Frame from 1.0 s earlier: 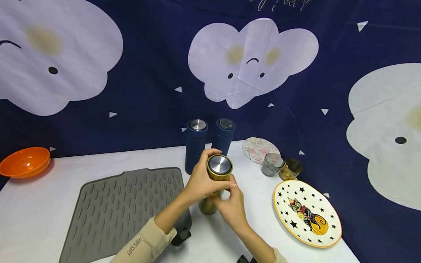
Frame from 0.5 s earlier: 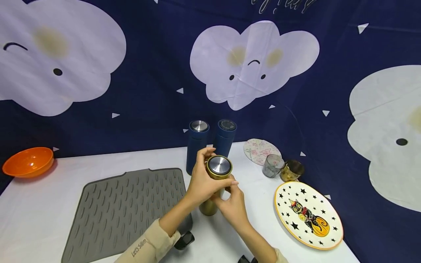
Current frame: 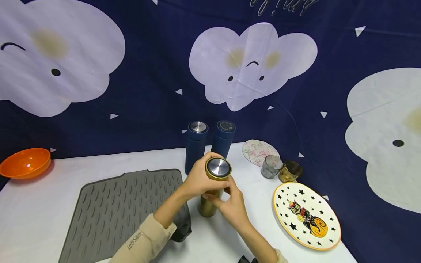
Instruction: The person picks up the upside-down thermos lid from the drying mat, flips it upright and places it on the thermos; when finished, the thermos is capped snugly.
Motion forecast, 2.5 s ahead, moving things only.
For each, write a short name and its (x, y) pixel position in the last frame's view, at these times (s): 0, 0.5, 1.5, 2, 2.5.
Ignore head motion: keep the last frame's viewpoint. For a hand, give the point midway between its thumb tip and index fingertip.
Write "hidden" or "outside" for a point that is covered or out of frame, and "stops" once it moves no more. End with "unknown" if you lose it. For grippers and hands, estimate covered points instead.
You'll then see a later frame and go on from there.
gold thermos lid with silver top: (218, 169) (217, 168) (217, 169) (219, 168) (251, 130)
gold thermos body: (210, 199) (210, 199) (210, 199) (211, 197) (241, 155)
left hand: (227, 173) (225, 169) (227, 174) (225, 171) (168, 197)
right hand: (211, 185) (210, 182) (210, 184) (212, 181) (244, 142)

